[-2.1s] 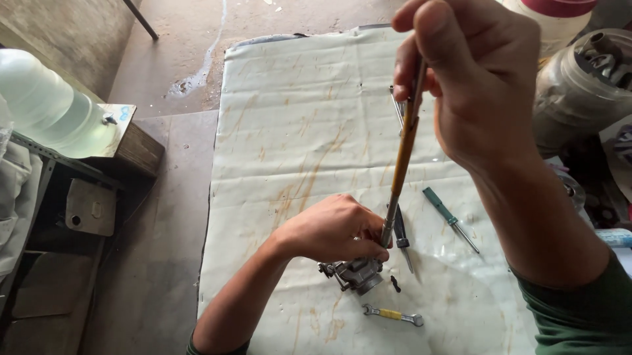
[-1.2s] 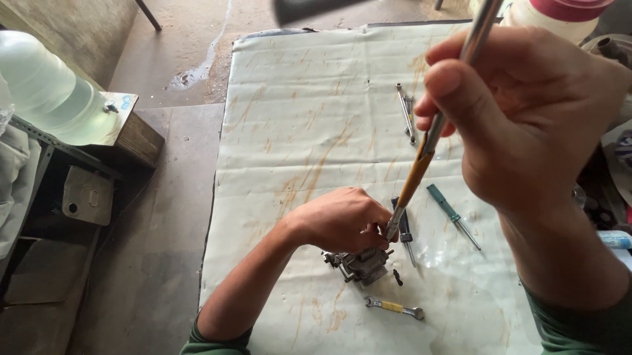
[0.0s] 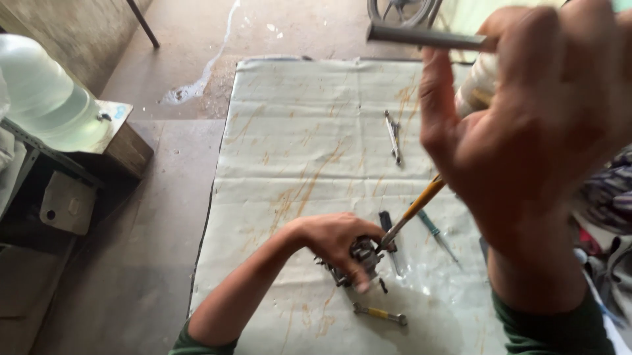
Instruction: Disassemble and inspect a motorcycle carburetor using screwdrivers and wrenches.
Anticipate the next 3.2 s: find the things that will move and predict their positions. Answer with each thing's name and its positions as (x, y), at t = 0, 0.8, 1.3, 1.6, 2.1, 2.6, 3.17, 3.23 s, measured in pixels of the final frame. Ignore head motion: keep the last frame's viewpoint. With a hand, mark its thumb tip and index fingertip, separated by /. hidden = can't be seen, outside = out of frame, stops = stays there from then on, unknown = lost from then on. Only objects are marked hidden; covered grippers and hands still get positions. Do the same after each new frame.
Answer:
T-handle socket wrench with yellow sleeve: (427, 195) (483, 193) (474, 194) (422, 190) (379, 188) (344, 141) (279, 142) (287, 141)
metal carburetor body: (354, 262) (376, 256) (377, 256) (364, 271) (354, 270) (354, 270) (359, 265) (365, 267)
grey metal carburetor float bowl: (363, 252) (374, 250) (376, 247) (373, 251) (366, 257) (357, 265) (358, 255) (366, 259)
left hand: (363, 286)/(385, 250) (385, 285)/(387, 243) (389, 273)/(395, 240) (386, 245)/(394, 240) (378, 234)/(389, 225) (353, 249)/(361, 223) (331, 230)/(325, 208) (336, 232)/(331, 209)
right hand: (474, 77)/(502, 71) (463, 51)/(495, 60) outside/(587, 116) outside/(516, 86) (301, 30)/(314, 47) (336, 70)/(369, 9) (364, 290)/(369, 253) (365, 287)/(382, 256)

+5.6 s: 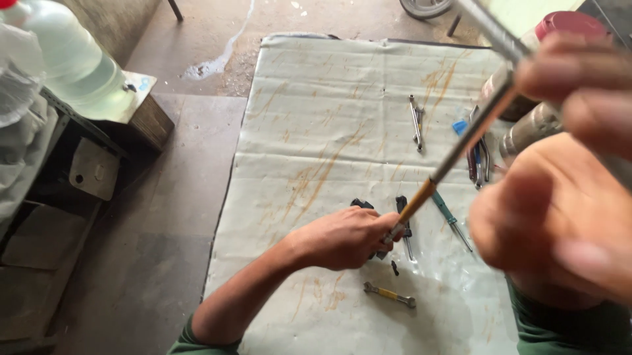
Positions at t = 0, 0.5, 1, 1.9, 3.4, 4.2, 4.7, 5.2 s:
T-handle socket wrench with yellow sleeve: (419, 200) (449, 237) (404, 197) hidden hidden (284, 182) (309, 180) (326, 174)
metal carburetor body: (373, 242) (362, 227) (345, 226) (347, 232) (343, 240) stops
grey metal carburetor float bowl: hidden hidden hidden (354, 229) (339, 234) stops
left hand: (384, 247)/(390, 234) (381, 248)/(391, 239) (372, 245)/(374, 229) (344, 252)/(348, 211) (358, 258)/(347, 205) (332, 226)/(338, 219) (336, 227)/(345, 219) (341, 227)/(348, 219)

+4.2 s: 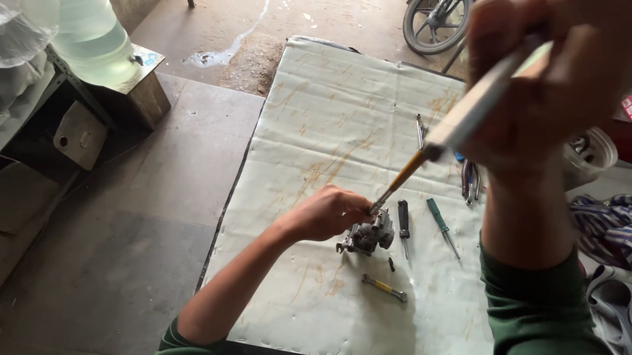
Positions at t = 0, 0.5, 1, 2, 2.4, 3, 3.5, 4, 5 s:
T-handle socket wrench with yellow sleeve: (407, 172) (406, 172) (411, 170) hidden hidden (490, 190) (444, 188) (432, 185) (434, 181)
metal carburetor body: (367, 236) (367, 236) (367, 236) (376, 236) (377, 237) (384, 246) stops
grey metal carburetor float bowl: (370, 230) (370, 230) (370, 230) (377, 230) (377, 231) (387, 243) stops
left hand: (369, 219)/(375, 213) (368, 220)/(376, 214) (371, 221)/(376, 214) (380, 251)/(360, 199) (381, 250)/(358, 199) (382, 259)/(365, 206) stops
right hand: (487, 21)/(504, 24) (499, 37)/(518, 3) (506, 39)/(514, 13) unknown

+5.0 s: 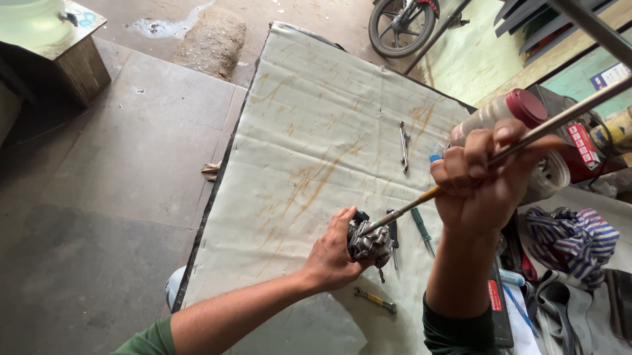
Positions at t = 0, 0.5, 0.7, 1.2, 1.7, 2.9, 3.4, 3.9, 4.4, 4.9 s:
T-handle socket wrench with yellow sleeve: (434, 191) (440, 186) (435, 186) (436, 179) (473, 184) (561, 178) (552, 175) (564, 171) (546, 170) (526, 164)
metal carburetor body: (368, 242) (370, 243) (370, 242) (379, 232) stops
left hand: (373, 260)/(350, 206) (373, 260)/(351, 205) (374, 259)/(351, 204) (367, 233)/(360, 198) (393, 220)/(396, 212) (439, 214)/(447, 212) (446, 214)/(452, 208) (448, 205)/(444, 197) (461, 201)/(471, 187) (441, 191)/(451, 181)
right hand: (542, 143)/(500, 154) (535, 148)/(508, 146) (533, 141)/(495, 153) (525, 133)/(486, 120) (561, 118)/(506, 120) (608, 140)/(552, 134) (582, 142)/(539, 136) (590, 147)/(549, 130) (566, 146)/(537, 128) (531, 158)/(514, 138)

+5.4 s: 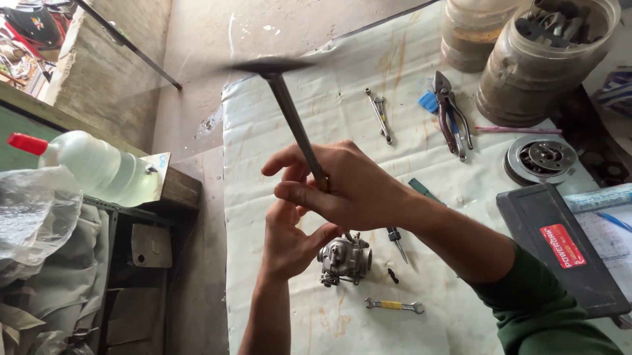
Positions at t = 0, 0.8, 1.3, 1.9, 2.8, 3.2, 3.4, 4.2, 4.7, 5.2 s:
T-handle socket wrench with yellow sleeve: (324, 183) (319, 179) (304, 189) (297, 200) (283, 209) (271, 224) (268, 217) (263, 202) (261, 200) (257, 200)
left hand: (344, 225)/(329, 180) (344, 229)/(347, 218) (347, 240)/(346, 231) (339, 234)/(343, 228) (339, 237)/(342, 230) (330, 238)/(342, 230) (338, 239)/(337, 227) (343, 237)/(332, 207) (313, 221)/(322, 202) (362, 237)/(329, 195)
right hand: (283, 189)/(272, 171) (275, 192)/(264, 138) (251, 187)/(247, 153) (260, 197)/(257, 173) (252, 200)/(251, 178) (251, 207)/(260, 193) (256, 201)/(263, 187) (251, 189)/(260, 171) (246, 189)/(245, 161) (236, 198)/(231, 160)

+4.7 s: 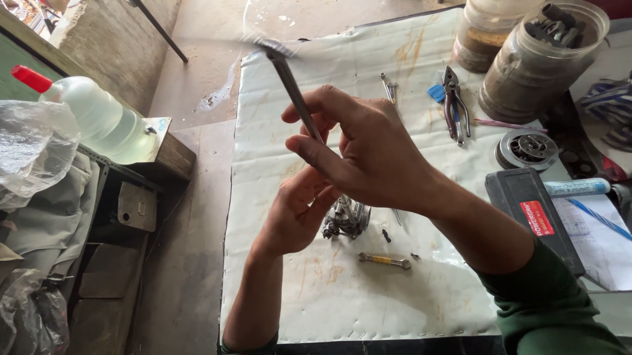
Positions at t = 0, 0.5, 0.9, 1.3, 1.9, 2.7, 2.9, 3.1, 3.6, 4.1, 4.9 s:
T-handle socket wrench with yellow sleeve: (321, 143) (314, 143) (315, 142) (328, 135) (483, 183) (428, 215) (428, 224) stops
metal carburetor body: (347, 219) (347, 219) (347, 219) (356, 213) (359, 222) (334, 228) (332, 229) (327, 228) (331, 221) stops
grey metal carburetor float bowl: (347, 212) hidden hidden hidden (357, 217) (338, 226) (337, 226) (332, 224) (320, 193) (373, 208) (404, 239)
small metal screw: (415, 255) (415, 255) (415, 255) (415, 255) (415, 255) (415, 255) (415, 255) (401, 270) hidden hidden hidden
left hand: (336, 189)/(347, 172) (382, 207)/(354, 167) (359, 225)/(351, 215) (371, 208)/(348, 220) (367, 237)/(363, 201) (334, 251)/(345, 208) (331, 250)/(343, 210) (329, 247)/(338, 208) (315, 195)/(328, 186) (380, 227)/(377, 185) (395, 237)/(397, 254)
right hand: (293, 141)/(296, 115) (286, 147)/(286, 111) (294, 146)/(291, 117) (299, 121)/(290, 92) (465, 173)/(464, 166) (438, 217)/(444, 209) (422, 246)/(425, 234) (414, 286)/(410, 270) (419, 272)/(424, 269) (426, 204)/(386, 215) (426, 213)/(397, 213)

